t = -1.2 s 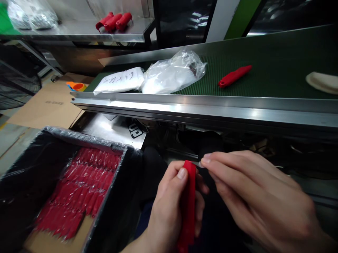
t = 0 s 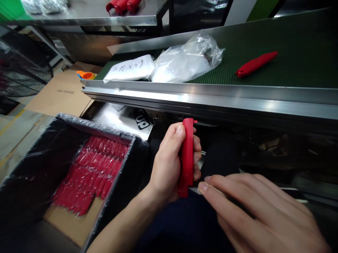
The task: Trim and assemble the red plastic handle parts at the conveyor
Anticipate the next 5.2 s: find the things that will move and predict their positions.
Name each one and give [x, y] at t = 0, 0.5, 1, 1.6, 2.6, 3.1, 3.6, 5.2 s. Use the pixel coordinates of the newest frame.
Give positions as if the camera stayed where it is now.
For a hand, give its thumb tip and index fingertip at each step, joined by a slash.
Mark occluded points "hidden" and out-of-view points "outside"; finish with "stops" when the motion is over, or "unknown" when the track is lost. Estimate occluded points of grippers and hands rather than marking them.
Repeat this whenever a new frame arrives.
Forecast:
red plastic handle: [187, 157] [193, 167] [198, 185] [201, 182] [207, 197] [204, 193] [201, 193] hidden
trimming knife with pale handle: [246, 195] [228, 171] [243, 153] [241, 156] [249, 153] [250, 156] [250, 156] [293, 75]
left hand: [185, 123]/[193, 132] [192, 133]/[201, 144] [219, 167]/[205, 166] [219, 162]/[208, 160] [222, 181]/[223, 175] [217, 166]/[225, 175] [212, 162]/[228, 175] unknown
right hand: [224, 204]/[203, 195] [196, 172]/[209, 138] [231, 157]/[223, 139] [235, 165]/[223, 148] [240, 162]/[231, 144] [233, 168]/[225, 157] [234, 169]/[226, 160] [245, 50]/[236, 53]

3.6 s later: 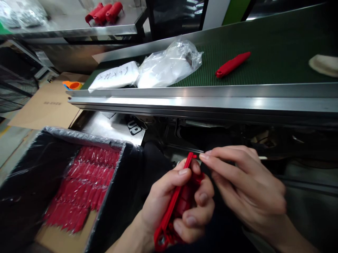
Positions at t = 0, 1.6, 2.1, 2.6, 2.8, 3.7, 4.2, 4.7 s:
red plastic handle: [178, 199] hidden hidden [135, 156] [143, 153] [160, 153] [168, 142] [174, 151]
trimming knife with pale handle: [230, 155] [264, 74] stops
small clear plastic sleeve: hidden hidden hidden [166, 75] [160, 130] [168, 154] [169, 160] [166, 155]
right hand: [215, 170]/[204, 162] [218, 54]/[212, 57] [164, 81]/[165, 79] [165, 74]/[173, 85] [162, 126]/[172, 137] [175, 156]/[171, 157] [180, 141]/[179, 141] [194, 168]/[182, 162]

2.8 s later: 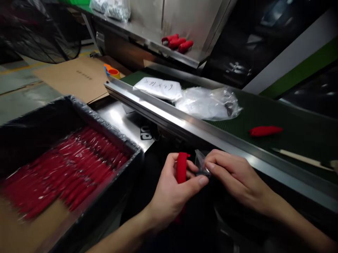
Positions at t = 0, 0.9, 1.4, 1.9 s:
red plastic handle: [182, 179] [178, 178] [193, 172] [198, 186]
small clear plastic sleeve: [202, 163] [187, 183] [183, 189] [183, 183]
left hand: [206, 176]/[190, 168] [179, 181]/[180, 171] [177, 182]/[176, 162] [182, 176]/[180, 178]
right hand: [209, 163]/[212, 176] [193, 190]/[189, 188] [213, 181]/[210, 180] [213, 213]/[208, 204]

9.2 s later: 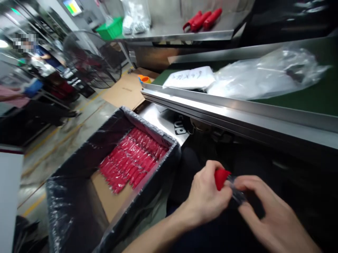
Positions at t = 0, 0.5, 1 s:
red plastic handle: [222, 179] [247, 202] hidden
small clear plastic sleeve: [236, 192] [222, 180] [210, 170]
left hand: [227, 186]/[225, 174] [240, 204]/[247, 182] [203, 165]/[197, 167]

